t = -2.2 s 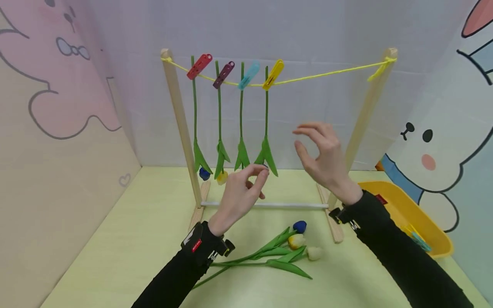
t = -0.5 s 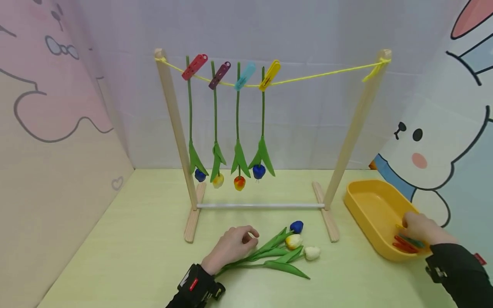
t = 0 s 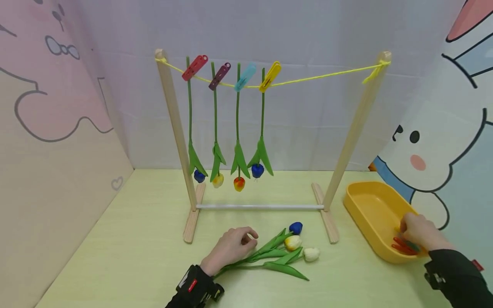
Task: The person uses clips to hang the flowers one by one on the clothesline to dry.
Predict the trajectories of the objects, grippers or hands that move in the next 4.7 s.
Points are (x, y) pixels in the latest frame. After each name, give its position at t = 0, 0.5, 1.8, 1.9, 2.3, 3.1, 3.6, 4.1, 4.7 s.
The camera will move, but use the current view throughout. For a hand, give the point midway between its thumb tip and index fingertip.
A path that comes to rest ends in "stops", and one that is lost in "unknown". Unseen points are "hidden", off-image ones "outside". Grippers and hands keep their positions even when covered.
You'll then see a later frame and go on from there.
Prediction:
teal clothespin: (412, 246) (395, 227) (321, 192) (322, 192) (324, 193) (324, 191) (326, 191) (329, 190) (333, 189)
blue tulip: (257, 252) (257, 252) (257, 252) (257, 252) (257, 252) (256, 248) (254, 229) (254, 221) (257, 218)
left hand: (257, 241) (257, 242) (238, 245) (238, 250) (239, 265) (236, 261) (236, 237) (238, 223) (244, 215)
right hand: (400, 233) (387, 215) (320, 187) (322, 187) (323, 188) (325, 186) (326, 186) (327, 186) (332, 185)

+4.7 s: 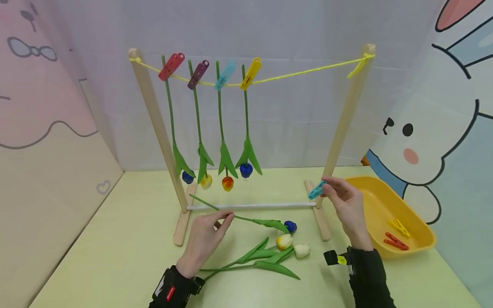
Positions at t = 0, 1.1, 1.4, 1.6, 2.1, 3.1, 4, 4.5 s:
teal clothespin: (317, 190) (326, 185) (324, 185) (322, 183) (320, 175) (312, 134) (293, 84) (285, 70)
blue tulip: (246, 219) (252, 200) (259, 185) (264, 174) (267, 157) (270, 138) (270, 124) (269, 124)
left hand: (233, 217) (246, 196) (256, 182) (259, 177) (268, 157) (267, 140) (271, 122) (270, 121)
right hand: (322, 183) (332, 180) (332, 180) (330, 180) (326, 172) (314, 130) (293, 78) (287, 62)

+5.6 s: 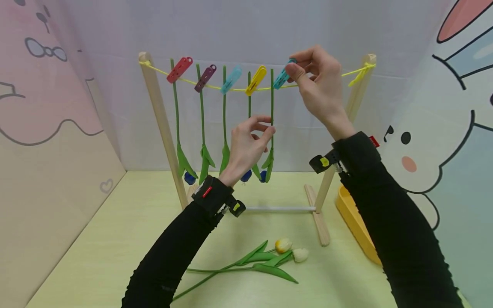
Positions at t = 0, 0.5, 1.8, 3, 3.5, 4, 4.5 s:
teal clothespin: (284, 74) (284, 77) (282, 79) stops
left hand: (273, 125) (273, 125) (272, 125) (274, 124) (273, 125) (274, 125) (267, 151)
right hand: (287, 64) (286, 65) (285, 65) (282, 67) (281, 69) (280, 68) (303, 96)

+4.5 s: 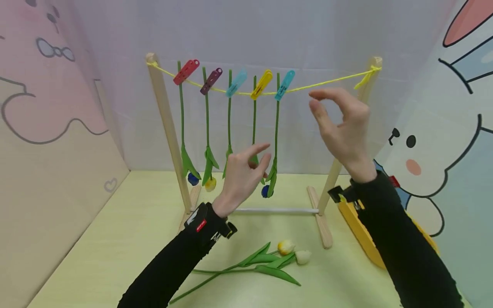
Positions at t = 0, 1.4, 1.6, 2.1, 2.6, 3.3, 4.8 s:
red clothespin: hidden (398, 255) (398, 255) (398, 255) (378, 237) (347, 207) (320, 200)
left hand: (271, 153) (242, 252) (240, 253) (240, 255) (240, 255) (238, 263) (233, 264)
right hand: (308, 100) (385, 242) (383, 244) (384, 245) (386, 227) (347, 199) (322, 194)

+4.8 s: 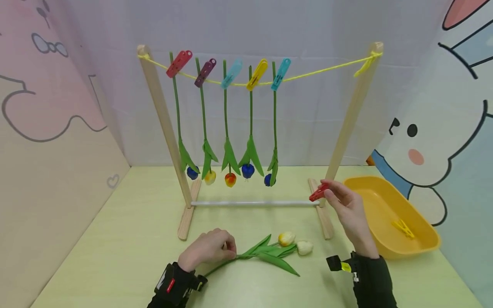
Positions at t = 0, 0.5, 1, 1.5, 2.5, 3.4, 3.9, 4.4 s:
red clothespin: (320, 192) (322, 191) (327, 189) (334, 187) (337, 186) (342, 180) (347, 155) (349, 126)
white tulip: (253, 255) (254, 251) (256, 248) (257, 243) (262, 222) (254, 211) (259, 193) (271, 173)
left hand: (234, 258) (235, 251) (236, 245) (238, 237) (245, 217) (238, 200) (257, 185) (268, 168)
right hand: (321, 187) (323, 186) (331, 183) (341, 180) (344, 179) (351, 175) (356, 148) (358, 118)

